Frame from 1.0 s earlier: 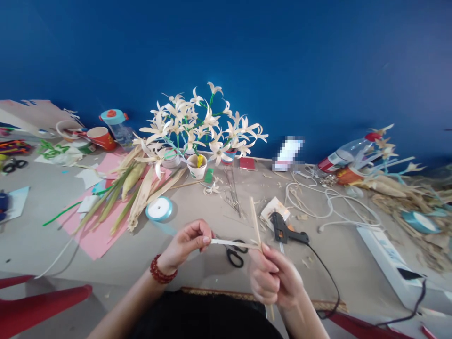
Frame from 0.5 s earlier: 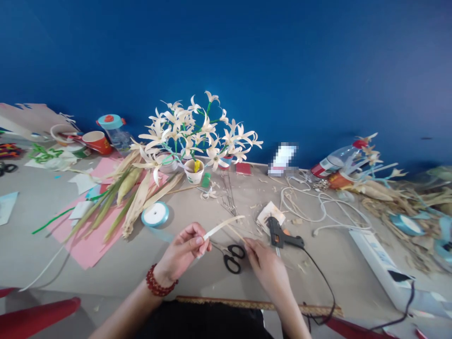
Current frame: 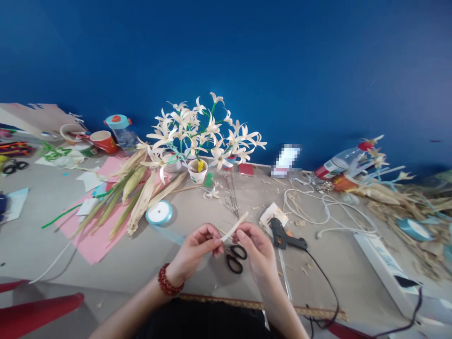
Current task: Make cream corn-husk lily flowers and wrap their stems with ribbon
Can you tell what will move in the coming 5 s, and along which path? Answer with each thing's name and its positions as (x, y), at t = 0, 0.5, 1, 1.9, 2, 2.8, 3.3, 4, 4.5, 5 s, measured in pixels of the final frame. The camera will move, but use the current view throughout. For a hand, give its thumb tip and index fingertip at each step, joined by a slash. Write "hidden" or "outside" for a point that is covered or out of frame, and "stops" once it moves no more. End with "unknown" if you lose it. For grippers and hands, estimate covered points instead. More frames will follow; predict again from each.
cream corn-husk strip: (234, 228) (232, 224) (216, 222) (208, 214) (211, 213) (214, 213) (216, 214) (217, 215) (215, 224) (214, 230)
black-handled scissors: (230, 254) (230, 254) (230, 255) (236, 258) (233, 256) (233, 254) (235, 256) (243, 253) (259, 234) (256, 232)
left hand: (221, 239)/(219, 241) (226, 238)/(223, 241) (218, 228)/(214, 231) (212, 219)/(209, 222) (216, 219)/(213, 222) (220, 219)/(217, 223) (222, 220)/(219, 225) (223, 221)/(220, 225) (225, 233)/(223, 234) (221, 237)/(220, 241)
right hand: (239, 232)/(235, 234) (230, 232)/(230, 241) (238, 264)/(237, 255) (242, 276)/(232, 267) (239, 276)/(229, 266) (235, 269)/(231, 266) (233, 269)/(237, 272) (237, 264)/(238, 266) (238, 239)/(244, 236) (234, 242)/(242, 236)

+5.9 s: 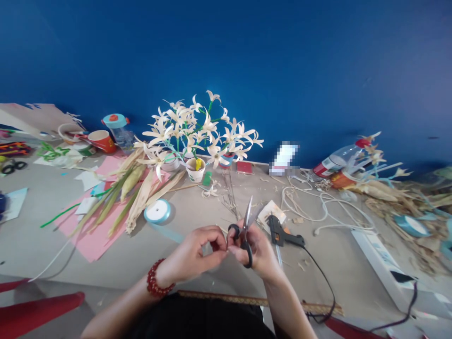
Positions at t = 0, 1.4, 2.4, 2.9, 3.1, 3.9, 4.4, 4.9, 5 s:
cream corn-husk strip: (226, 250) (223, 240) (228, 239) (230, 243) (224, 227) (221, 215) stops
black-handled scissors: (244, 234) (229, 250) (252, 234) (255, 231) (265, 233) (238, 244) (234, 256) stops
left hand: (228, 251)/(225, 257) (223, 228)/(221, 237) (228, 234)/(224, 241) (220, 231)/(222, 232) (212, 234)/(215, 238) (225, 226)/(224, 237) stops
right hand: (227, 248)/(233, 238) (223, 260)/(229, 264) (233, 246)/(237, 239) (236, 242)/(243, 234) (242, 235)/(250, 233) (225, 250)/(230, 252) (229, 269)/(237, 268) stops

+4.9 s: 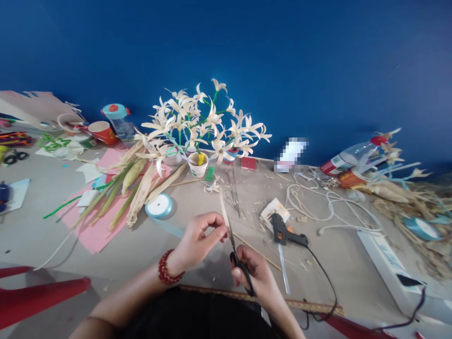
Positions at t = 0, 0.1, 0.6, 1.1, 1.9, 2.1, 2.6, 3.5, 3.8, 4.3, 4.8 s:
cream corn-husk strip: (224, 213) (224, 213) (223, 212) (222, 213) (227, 212) (227, 213) (225, 233) (221, 226) stops
black-handled scissors: (236, 256) (236, 256) (235, 255) (235, 255) (236, 256) (236, 256) (241, 252) (261, 229) (257, 232) (237, 248) (233, 249)
left hand: (227, 225)/(224, 237) (227, 224)/(224, 237) (226, 226)/(223, 238) (225, 228)/(221, 240) (226, 228)/(221, 244) (227, 229)/(221, 244) (225, 229)/(220, 243) (222, 224)/(222, 227) (227, 229)/(223, 236) (224, 227)/(220, 234) (222, 229)/(219, 236)
right hand: (232, 269)/(238, 270) (231, 269)/(238, 270) (229, 269)/(240, 270) (232, 269)/(242, 271) (227, 269)/(243, 270) (232, 270)/(244, 270) (237, 263)/(246, 268) (238, 237)/(248, 230) (233, 237)/(242, 232) (234, 263)/(237, 260) (229, 264)/(241, 261)

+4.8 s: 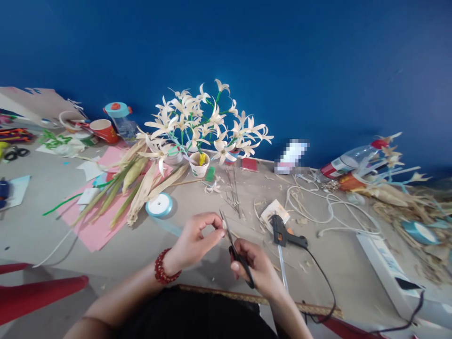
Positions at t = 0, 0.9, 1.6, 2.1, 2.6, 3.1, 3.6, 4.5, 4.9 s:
cream corn-husk strip: (225, 229) (223, 232) (219, 219) (221, 220) (220, 220) (220, 220) (222, 220) (221, 219) (224, 231)
black-handled scissors: (234, 250) (233, 248) (235, 251) (233, 251) (234, 252) (234, 252) (235, 252) (241, 245) (255, 233)
left hand: (223, 230)/(220, 236) (222, 231)/(220, 237) (220, 220)/(217, 227) (221, 219)/(218, 228) (220, 219)/(217, 227) (220, 220)/(218, 228) (222, 219)/(219, 226) (220, 219)/(218, 227) (224, 229)/(222, 236)
right hand: (230, 264)/(241, 262) (229, 262)/(242, 261) (233, 266)/(233, 264) (230, 266)/(232, 265) (230, 266)/(237, 267) (230, 267)/(244, 266) (231, 268)/(243, 266) (233, 255)/(236, 257) (229, 237)/(239, 231)

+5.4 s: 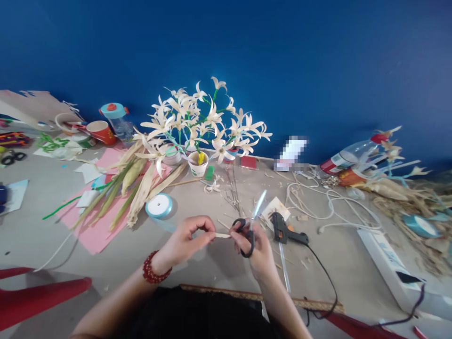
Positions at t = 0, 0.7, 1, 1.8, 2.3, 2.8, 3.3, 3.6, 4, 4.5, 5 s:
cream corn-husk strip: (222, 235) (217, 228) (220, 239) (222, 235) (226, 234) (238, 236) (238, 238) (230, 233) (240, 233) (230, 234) (230, 232)
black-handled scissors: (249, 226) (218, 250) stops
left hand: (215, 232)/(212, 240) (210, 226)/(207, 236) (216, 234)/(217, 236) (218, 235)/(218, 241) (223, 235)/(225, 239) (210, 222)/(216, 226) (212, 224)/(213, 233) (228, 236)/(226, 245) (221, 231)/(223, 235) (225, 237)/(226, 247) (221, 236)/(222, 244)
right hand: (232, 232)/(236, 232) (222, 244)/(222, 237) (227, 236)/(225, 240) (225, 236)/(225, 246) (232, 234)/(232, 242) (241, 235)/(241, 243) (241, 236)/(241, 243) (236, 234)/(236, 241) (244, 232)/(245, 240) (236, 236)/(232, 242) (241, 236)/(237, 230)

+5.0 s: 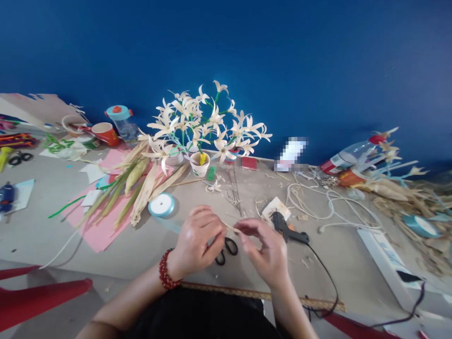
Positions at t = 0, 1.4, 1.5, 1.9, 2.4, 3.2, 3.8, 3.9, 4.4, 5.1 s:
cream corn-husk strip: (232, 229) (227, 233) (229, 229) (228, 231) (228, 228) (221, 223) (229, 230) (229, 231) (245, 227) (235, 230)
left hand: (223, 233)/(225, 240) (220, 233)/(223, 241) (217, 232)/(221, 240) (219, 233)/(223, 240) (218, 232)/(222, 239) (215, 226)/(216, 238) (224, 229)/(221, 236) (225, 231)/(221, 237) (223, 233)/(218, 244) (231, 228)/(228, 237)
right hand: (242, 233)/(239, 227) (235, 230)/(233, 236) (242, 226)/(239, 231) (235, 231)/(233, 236) (232, 232)/(229, 231) (236, 234)/(226, 223) (239, 227)/(234, 237) (237, 229)/(235, 236) (251, 222)/(253, 231) (241, 226)/(242, 235)

